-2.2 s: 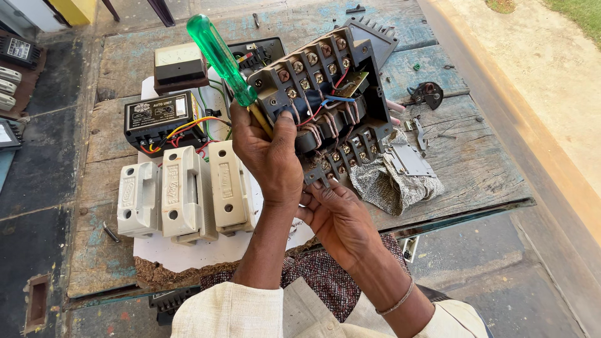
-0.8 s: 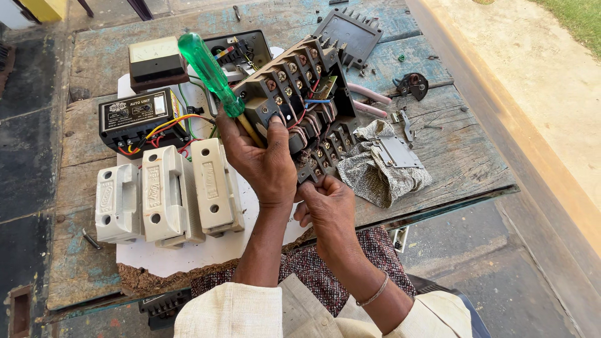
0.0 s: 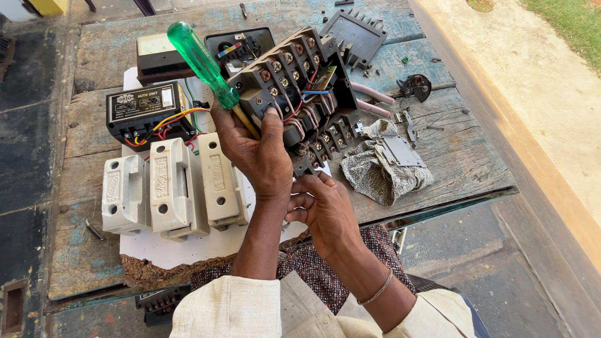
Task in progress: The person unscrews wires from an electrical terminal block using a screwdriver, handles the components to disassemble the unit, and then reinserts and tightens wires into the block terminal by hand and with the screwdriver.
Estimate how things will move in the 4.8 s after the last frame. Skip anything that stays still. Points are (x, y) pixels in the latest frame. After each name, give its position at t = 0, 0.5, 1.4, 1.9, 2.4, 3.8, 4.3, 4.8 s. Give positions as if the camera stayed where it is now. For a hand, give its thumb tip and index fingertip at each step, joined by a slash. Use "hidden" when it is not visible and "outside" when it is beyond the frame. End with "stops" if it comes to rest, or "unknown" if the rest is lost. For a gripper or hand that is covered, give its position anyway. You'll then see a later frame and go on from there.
green-handled screwdriver: (212, 77) (222, 71) (225, 71) (233, 71) (233, 77) (258, 77) (265, 77) (270, 77)
black terminal block unit: (296, 100) (301, 97) (306, 97) (306, 100) (301, 106) (311, 113) (314, 112) (316, 111)
left hand: (269, 113)/(240, 89) (278, 114)/(239, 84) (281, 114)/(242, 85) (288, 110)/(245, 84) (285, 107)/(244, 86) (309, 108)/(253, 91) (327, 110)/(264, 91) (335, 116)/(269, 91)
right hand: (303, 176)/(297, 177) (301, 174)/(296, 180) (302, 174)/(295, 180) (301, 178)/(300, 183) (302, 182)/(300, 183) (313, 180)/(310, 188) (321, 181)/(319, 183) (326, 181)/(321, 184)

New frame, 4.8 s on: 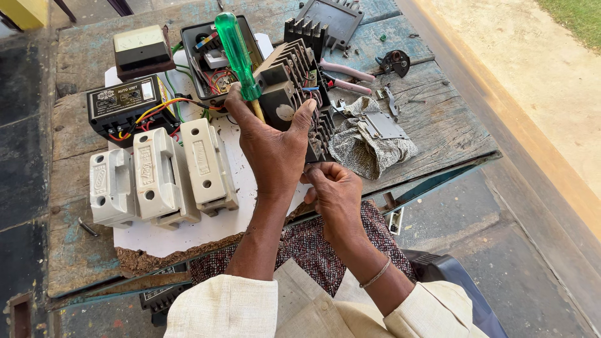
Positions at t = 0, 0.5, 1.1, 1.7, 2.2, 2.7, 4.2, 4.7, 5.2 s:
green-handled screwdriver: (242, 68) (245, 70) (248, 71) (236, 70) (242, 71) (240, 70) (247, 72) (244, 80) (235, 81)
black terminal block unit: (293, 100) (293, 100) (293, 101) (289, 100) (289, 90) (288, 87) (296, 82) (300, 110) (299, 112)
left hand: (310, 102)/(243, 82) (313, 104)/(247, 83) (316, 105)/(250, 81) (303, 107)/(243, 78) (298, 109)/(260, 92) (295, 106)/(258, 84) (297, 108)/(261, 86) (271, 127)/(258, 94) (263, 128)/(231, 85)
right hand: (310, 169)/(307, 173) (312, 166)/(308, 175) (312, 164)/(311, 170) (345, 144)/(339, 144) (279, 93)/(277, 80) (276, 97)/(272, 73) (265, 95)/(277, 90) (361, 47)/(347, 57) (345, 52)/(331, 62)

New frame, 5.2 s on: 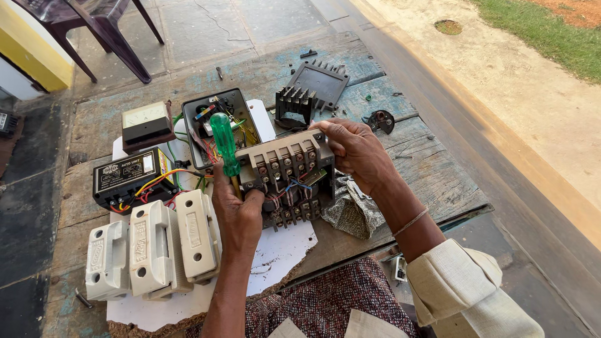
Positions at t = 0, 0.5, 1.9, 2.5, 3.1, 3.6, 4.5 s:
green-handled screwdriver: (227, 152) (228, 153) (225, 143) (225, 142) (253, 130) (225, 223) (221, 214)
black terminal block unit: (287, 177) (288, 177) (284, 175) (284, 176) (314, 181) (321, 188) (285, 217)
white panel board with mounted fuses and boxes: (188, 203) (188, 203) (188, 203) (188, 203) (188, 203) (183, 212) (172, 208)
left hand: (255, 192)/(224, 155) (258, 193)/(226, 157) (252, 185)/(239, 153) (252, 186)/(240, 155) (285, 169)/(270, 155) (207, 234)/(177, 192) (196, 235)/(169, 186)
right hand: (326, 123)/(315, 130) (327, 138)/(322, 133) (387, 162)/(385, 160) (410, 137)/(402, 137) (324, 168)/(323, 162) (332, 164)/(331, 176) (294, 198)/(294, 212)

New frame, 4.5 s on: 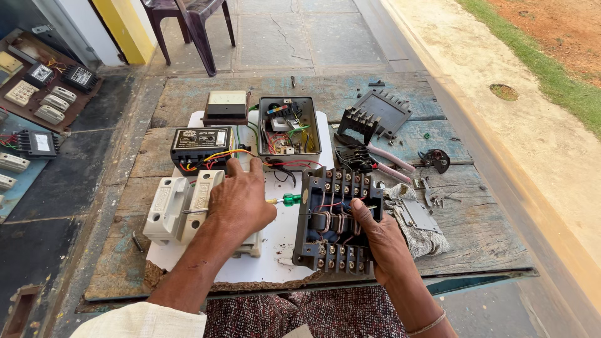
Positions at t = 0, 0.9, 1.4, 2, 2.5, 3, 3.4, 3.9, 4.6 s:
green-handled screwdriver: (284, 200) (188, 163) (233, 174) (353, 188) (380, 167) (387, 182) (413, 191) (417, 192) (406, 196)
black terminal block unit: (338, 220) (314, 218) (308, 221) (317, 227) stops
white panel board with mounted fuses and boxes: (244, 183) (195, 153) (203, 167) stops
left hand: (260, 211)/(249, 164) (161, 171)/(171, 138) (208, 171)/(208, 162) (341, 204)/(343, 194) (372, 193)/(382, 175) (389, 204)/(389, 215) (392, 218)/(399, 221) (393, 220)/(400, 221) (359, 207)/(368, 199)
right hand: (356, 203)/(347, 218) (320, 200)/(335, 200) (326, 199)/(340, 200) (359, 183)/(345, 176) (373, 172)/(365, 167) (379, 184)/(378, 177) (423, 161)/(407, 191) (427, 165)/(414, 190) (429, 161)/(413, 186)

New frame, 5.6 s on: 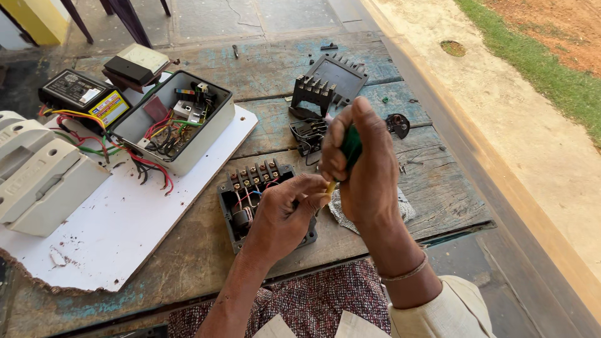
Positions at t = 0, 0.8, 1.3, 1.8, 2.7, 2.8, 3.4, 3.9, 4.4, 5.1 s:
green-handled screwdriver: (347, 158) (321, 165) (306, 170) (286, 189) (284, 191) (284, 200) (280, 185) (278, 187) (279, 190) (272, 177)
left hand: (323, 194)/(327, 182) (292, 223)/(297, 211) (292, 223)/(293, 212) (292, 218)/(294, 212) (291, 220)/(287, 216) (293, 221)/(287, 217) (297, 224)/(281, 223) (290, 216)/(287, 211) (301, 216)/(279, 212) (274, 218)/(278, 207)
right hand: (370, 104)/(340, 136) (342, 108)/(317, 152) (312, 115)/(294, 157) (287, 139)/(264, 172) (288, 128)/(274, 171) (286, 126)/(276, 169) (276, 130)/(274, 189) (281, 129)/(261, 168) (257, 130)/(252, 170) (262, 115)/(254, 160)

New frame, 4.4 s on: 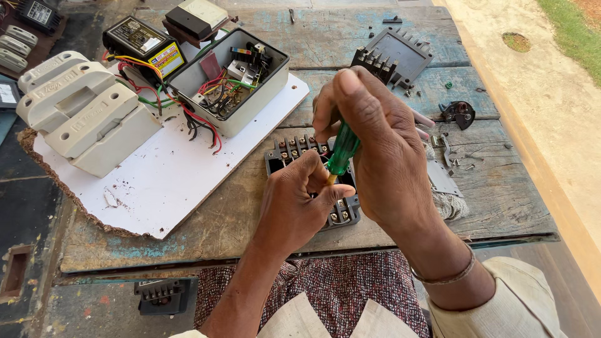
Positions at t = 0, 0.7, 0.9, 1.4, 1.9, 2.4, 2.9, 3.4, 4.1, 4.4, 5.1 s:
green-handled screwdriver: (341, 158) (337, 143) (334, 146) (335, 168) (327, 167) (318, 166) (320, 177) (308, 149) (324, 151) (321, 144) (326, 150)
left hand: (350, 191)/(326, 183) (322, 189)/(327, 178) (320, 190)/(325, 179) (327, 196)/(332, 183) (329, 196)/(329, 189) (319, 191)/(320, 182) (318, 187)/(318, 189) (312, 189)/(311, 187) (330, 179)/(317, 175) (322, 179)/(322, 176) (330, 182)/(320, 175)
right hand: (358, 77)/(326, 129) (360, 64)/(334, 117) (355, 70)/(328, 119) (354, 103)/(324, 125) (361, 124)/(337, 171) (335, 83)/(318, 136) (348, 94)/(336, 148) (287, 95)/(304, 156) (336, 78)/(305, 126) (353, 62)/(290, 120) (348, 63)/(315, 128)

